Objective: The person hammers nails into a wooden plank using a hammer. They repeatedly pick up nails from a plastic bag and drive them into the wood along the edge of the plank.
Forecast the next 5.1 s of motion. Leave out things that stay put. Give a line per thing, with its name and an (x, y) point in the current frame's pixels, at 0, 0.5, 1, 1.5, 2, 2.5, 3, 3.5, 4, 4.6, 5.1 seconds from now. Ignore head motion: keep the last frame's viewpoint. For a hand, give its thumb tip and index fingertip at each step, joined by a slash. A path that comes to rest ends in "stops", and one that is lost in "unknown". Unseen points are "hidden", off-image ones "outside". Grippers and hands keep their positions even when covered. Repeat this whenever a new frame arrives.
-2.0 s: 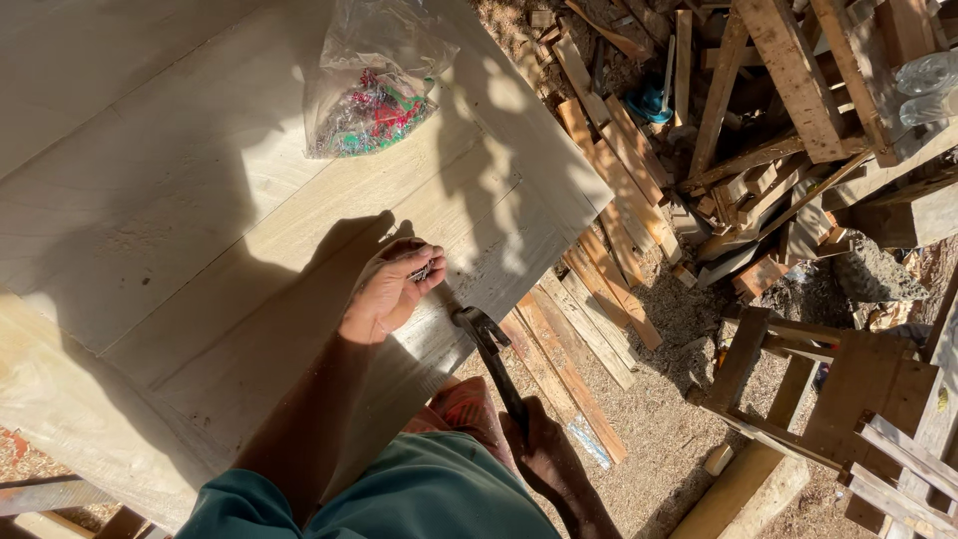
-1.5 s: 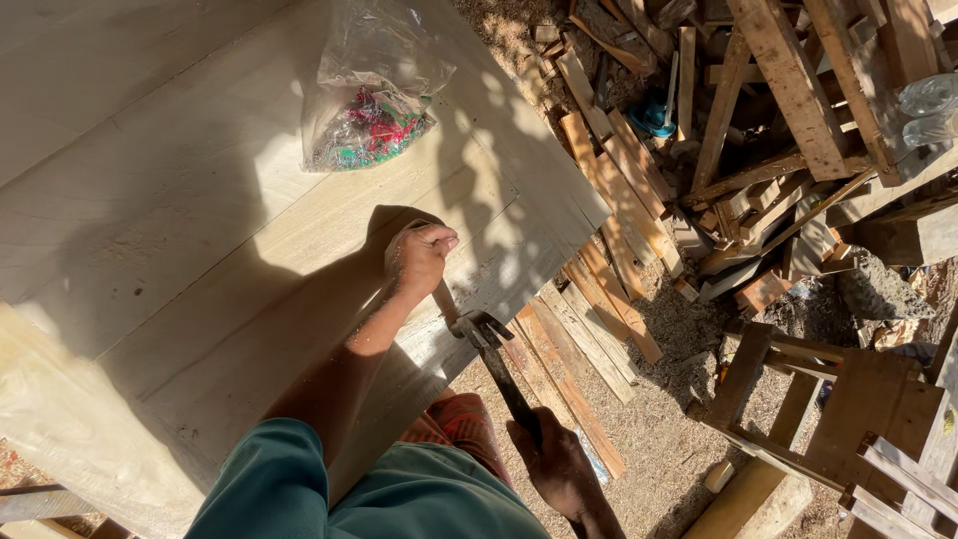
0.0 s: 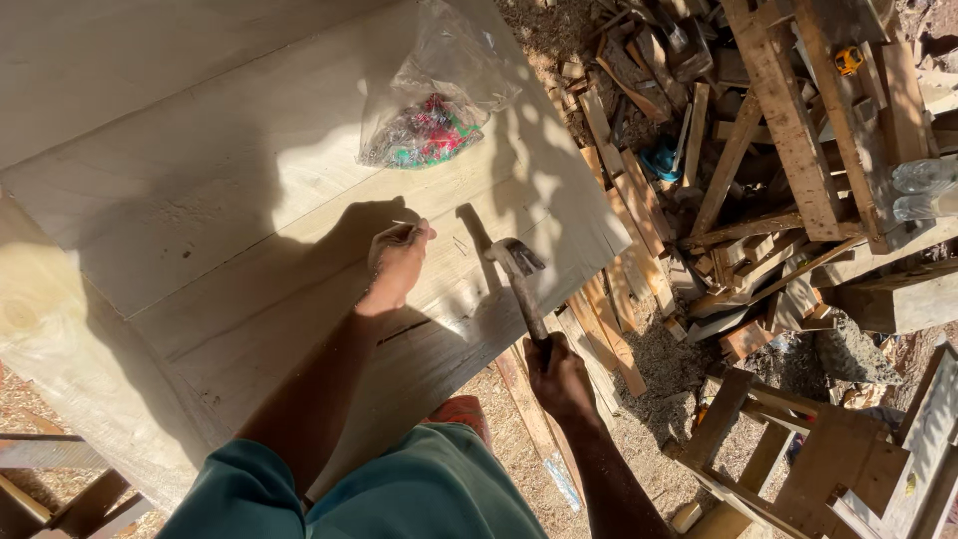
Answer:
claw hammer: (528, 311) (533, 328) (495, 416) (470, 432) (456, 431) (332, 467) outside (77, 491) (80, 415) (40, 405) (4, 434)
handful of small nails: (404, 234) (441, 235) (445, 210) (268, 451) outside outside (96, 298) (97, 299) (87, 288) (140, 233) (99, 244)
small steel nail: hidden hidden hidden hidden hidden hidden (133, 305) (139, 312) (134, 303) (132, 275) hidden
left hand: (429, 235)/(432, 241) (456, 248)/(463, 246) (456, 228)/(454, 226) (278, 427)/(279, 426) outside outside (121, 312)/(142, 300) (139, 311)/(153, 307) (117, 317)/(132, 313) (173, 253)/(164, 247) (151, 250)/(155, 247)
right hand: (558, 350)/(547, 338) (519, 352)/(530, 363) (486, 451)/(496, 455) (453, 461)/(479, 453) (436, 460)/(462, 457) (299, 497)/(319, 505) outside (5, 538)/(72, 526) (2, 481)/(53, 486) outside outside

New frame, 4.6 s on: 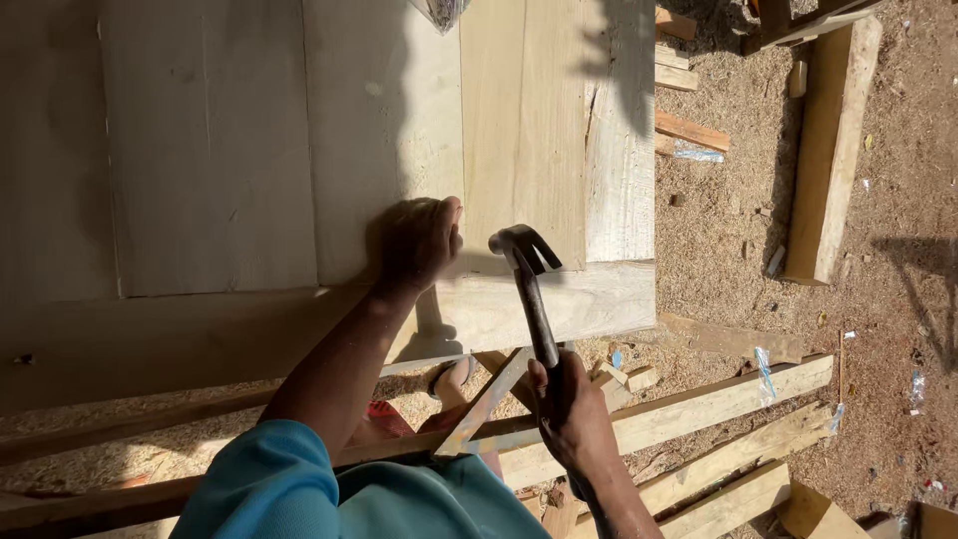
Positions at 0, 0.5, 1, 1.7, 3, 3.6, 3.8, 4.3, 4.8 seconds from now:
claw hammer: (539, 326) (535, 358) (516, 339) (490, 344) (512, 385) (505, 354) (504, 354) (523, 366) (521, 386)
handful of small nails: (433, 232) (432, 256) (431, 234) (390, 278) (424, 275) (423, 283) (423, 283) (408, 261) (406, 251)
small steel nail: hidden hidden hidden hidden (449, 272) (455, 280) (456, 281) (425, 275) (425, 275)
left hand: (461, 220)/(452, 223) (457, 226)/(455, 224) (458, 213)/(456, 211) (405, 256)/(412, 258) (456, 276)/(453, 274) (457, 280)/(456, 276) (458, 276)/(456, 269) (433, 239)/(439, 231) (426, 229)/(433, 224)
right hand: (542, 373)/(554, 370) (517, 381)/(529, 377) (505, 371)/(522, 382) (484, 378)/(504, 385) (502, 419)/(512, 428) (495, 392)/(517, 402) (495, 386)/(514, 392) (508, 408)/(532, 392) (489, 373)/(511, 353)

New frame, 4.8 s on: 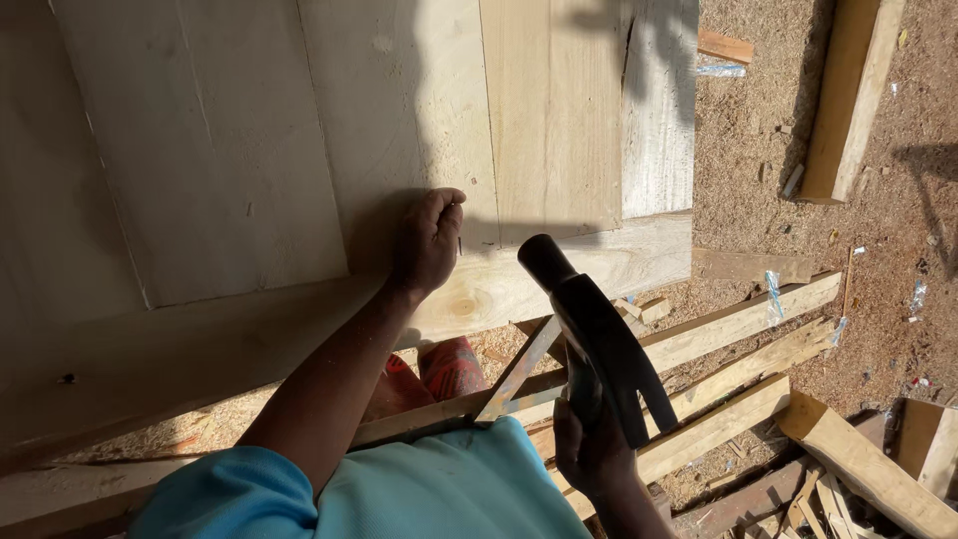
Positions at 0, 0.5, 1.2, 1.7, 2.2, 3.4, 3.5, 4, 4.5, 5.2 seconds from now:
claw hammer: (587, 374) (535, 324) (535, 313) (560, 316) (520, 340) (422, 367) (418, 341) (403, 360) (432, 346) (467, 412)
handful of small nails: (436, 225) (440, 234) (401, 215) (367, 261) (310, 260) (322, 271) (317, 243) (312, 252) (296, 224) (429, 256)
small steel nail: hidden hidden hidden (396, 256) (330, 247) (360, 271) (360, 245) (352, 267) hidden hidden
left hand: (456, 199)/(462, 192) (458, 206)/(463, 199) (413, 199)/(417, 190) (402, 254)/(393, 242) (342, 247)/(340, 241) (366, 270)/(365, 259) (365, 272)/(365, 263) (335, 244)/(340, 241) (319, 222)/(327, 218) (446, 257)/(431, 252)
right hand: (554, 365)/(571, 338) (529, 355)/(540, 359) (532, 344)/(545, 343) (566, 349)/(568, 348) (526, 378)/(535, 381) (409, 405)/(434, 407) (410, 404)/(434, 408) (399, 416)/(424, 417) (406, 393)/(431, 388) (453, 453)/(468, 460)

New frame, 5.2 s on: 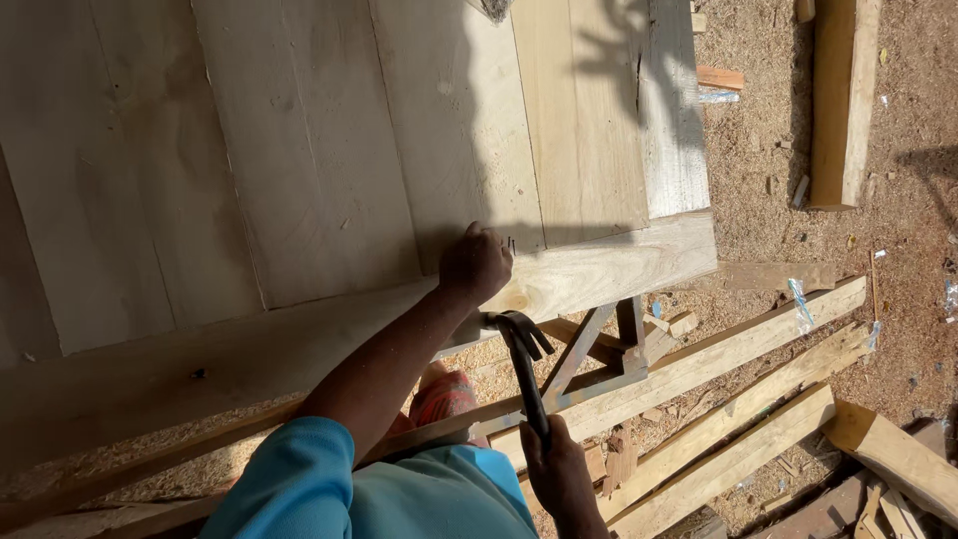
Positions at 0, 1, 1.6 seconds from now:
claw hammer: (530, 392) (522, 370) (471, 343)
handful of small nails: (484, 256) (361, 274) (370, 282)
left hand: (499, 255)/(484, 253) (392, 267)/(393, 260) (405, 280)/(406, 273)
right hand: (522, 429)/(536, 437) (519, 402)/(534, 408) (470, 387)/(491, 388)

